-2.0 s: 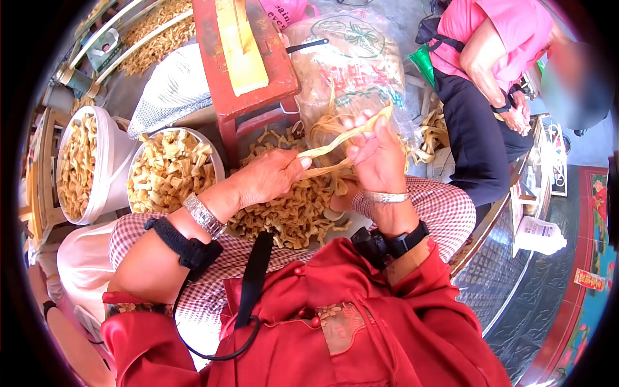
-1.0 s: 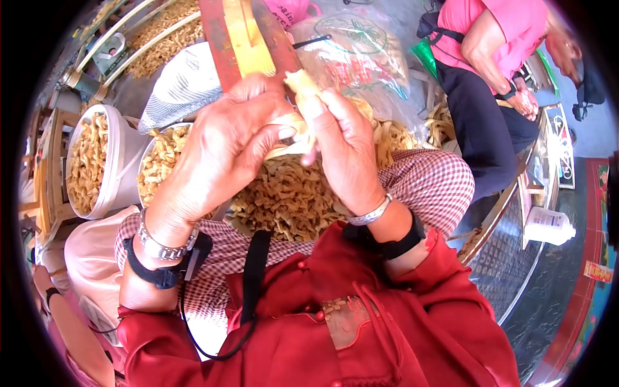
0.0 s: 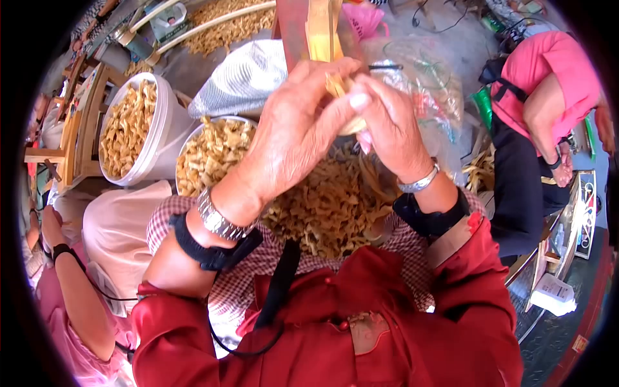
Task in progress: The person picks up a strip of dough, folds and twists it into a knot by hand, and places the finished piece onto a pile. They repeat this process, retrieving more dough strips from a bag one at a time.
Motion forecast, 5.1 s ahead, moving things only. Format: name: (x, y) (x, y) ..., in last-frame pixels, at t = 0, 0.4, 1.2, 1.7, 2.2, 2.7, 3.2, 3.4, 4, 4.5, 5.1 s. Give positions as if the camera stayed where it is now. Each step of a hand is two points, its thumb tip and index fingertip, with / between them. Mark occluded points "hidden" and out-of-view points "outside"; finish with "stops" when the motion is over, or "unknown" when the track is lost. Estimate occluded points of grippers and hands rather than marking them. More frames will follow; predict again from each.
long pale yellow dough strip: (346, 104) (361, 118) (330, 104) (339, 71) (346, 46) (380, 176) (381, 138) (383, 141) (396, 125) (377, 145) (358, 110)
left hand: (360, 96)/(355, 63) (343, 63)/(387, 99) (319, 77)/(314, 90) (306, 43)/(304, 45) (309, 25)/(306, 35) (370, 170)/(358, 192) (378, 134)/(380, 132) (383, 136)/(388, 126) (407, 125)/(415, 98) (381, 95)/(403, 123) (353, 88)/(353, 103)
right hand: (356, 88)/(343, 93) (402, 85)/(365, 79) (362, 128)/(352, 119) (381, 85)/(381, 109) (367, 49)/(376, 64) (300, 260)/(315, 244) (395, 110)/(383, 129) (391, 123)/(386, 143) (415, 119)/(384, 113) (407, 109)/(381, 105) (371, 122)/(359, 131)

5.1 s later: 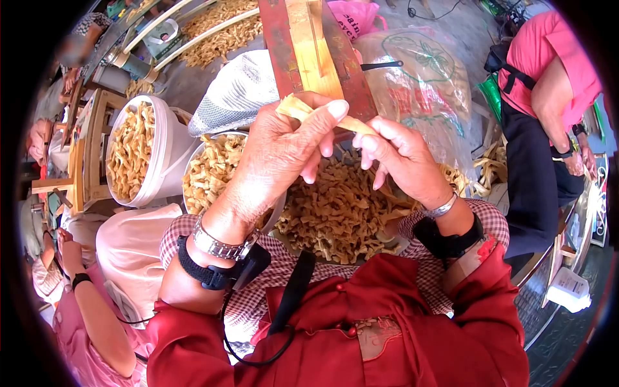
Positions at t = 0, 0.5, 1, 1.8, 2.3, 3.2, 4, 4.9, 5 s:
long pale yellow dough strip: (350, 124) (332, 68) (348, 69) (355, 196) (360, 176) (359, 166) (325, 141) (340, 127) (333, 95)
left hand: (338, 104)/(344, 118) (293, 50)/(297, 56) (304, 73)/(296, 88) (367, 168)/(369, 175) (353, 156)/(350, 142) (355, 122)/(375, 117) (312, 90)/(353, 122) (313, 96)/(311, 97) (301, 71)/(299, 76)
right hand: (366, 135)/(355, 144) (372, 76)/(375, 89) (362, 79)/(367, 85) (393, 144)/(377, 141) (368, 134)/(357, 153) (382, 124)/(365, 120) (370, 147)/(354, 158) (371, 139)/(373, 155) (369, 107)/(372, 123)

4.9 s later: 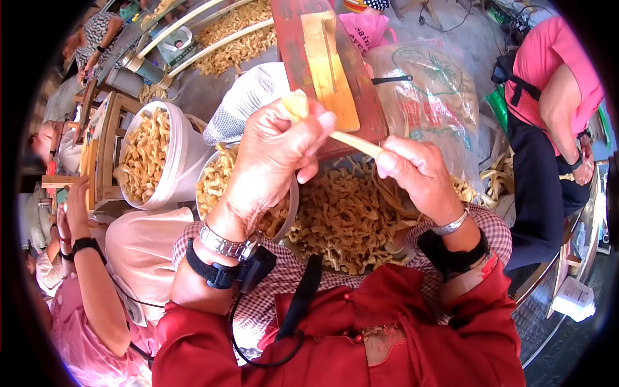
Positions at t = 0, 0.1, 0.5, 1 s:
long pale yellow dough strip: (353, 142) (347, 112) (333, 70) (344, 101)
left hand: (329, 113)/(327, 114) (318, 89)/(316, 94) (314, 57)/(313, 63) (314, 94)/(306, 101)
right hand: (382, 154)/(384, 169) (380, 124)/(383, 138) (361, 73)/(368, 78) (369, 114)/(375, 115)

